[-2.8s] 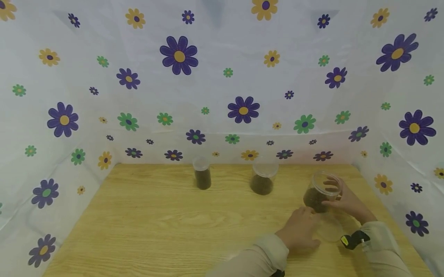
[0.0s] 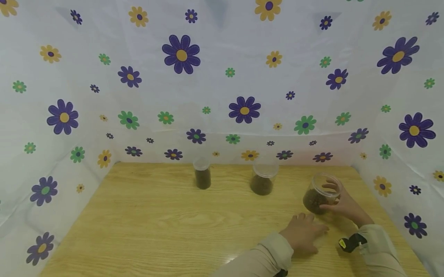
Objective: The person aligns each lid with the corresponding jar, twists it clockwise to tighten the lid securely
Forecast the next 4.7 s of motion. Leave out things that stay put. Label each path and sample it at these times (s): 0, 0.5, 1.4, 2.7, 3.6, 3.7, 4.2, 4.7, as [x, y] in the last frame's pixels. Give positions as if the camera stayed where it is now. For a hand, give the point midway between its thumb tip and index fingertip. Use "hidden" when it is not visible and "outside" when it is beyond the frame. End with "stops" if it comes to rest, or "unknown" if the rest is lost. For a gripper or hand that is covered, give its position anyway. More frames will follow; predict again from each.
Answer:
wide clear jar with dark contents: [321, 195] [320, 194] [322, 197] [319, 202] [307, 207] [305, 207] [296, 208] [289, 210]
clear round plastic lid: [316, 234] [305, 229] [295, 223] [275, 211] [262, 205] [260, 204] [255, 201] [253, 201]
left hand: [311, 234] [303, 228] [293, 220] [274, 206] [260, 198] [259, 198] [254, 195] [253, 195]
right hand: [311, 188] [310, 188] [310, 190] [305, 196] [294, 201] [293, 202] [285, 203] [278, 205]

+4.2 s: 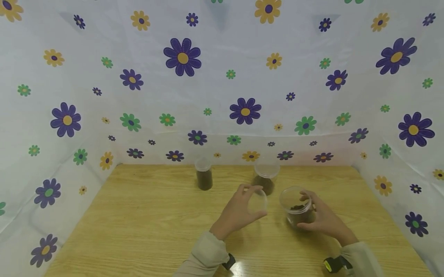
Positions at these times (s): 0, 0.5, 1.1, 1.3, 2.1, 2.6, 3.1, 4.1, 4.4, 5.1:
wide clear jar with dark contents: [298, 208] [291, 210] [284, 211] [280, 211] [273, 211] [270, 212] [270, 211] [268, 212] stops
clear round plastic lid: [257, 202] [255, 201] [245, 199] [242, 199] [249, 202] [259, 205] [259, 205] [255, 206] stops
left hand: [255, 195] [254, 195] [245, 192] [242, 191] [248, 195] [256, 196] [257, 197] [253, 200] stops
right hand: [286, 203] [280, 205] [273, 206] [271, 206] [263, 207] [259, 207] [259, 207] [256, 208] stops

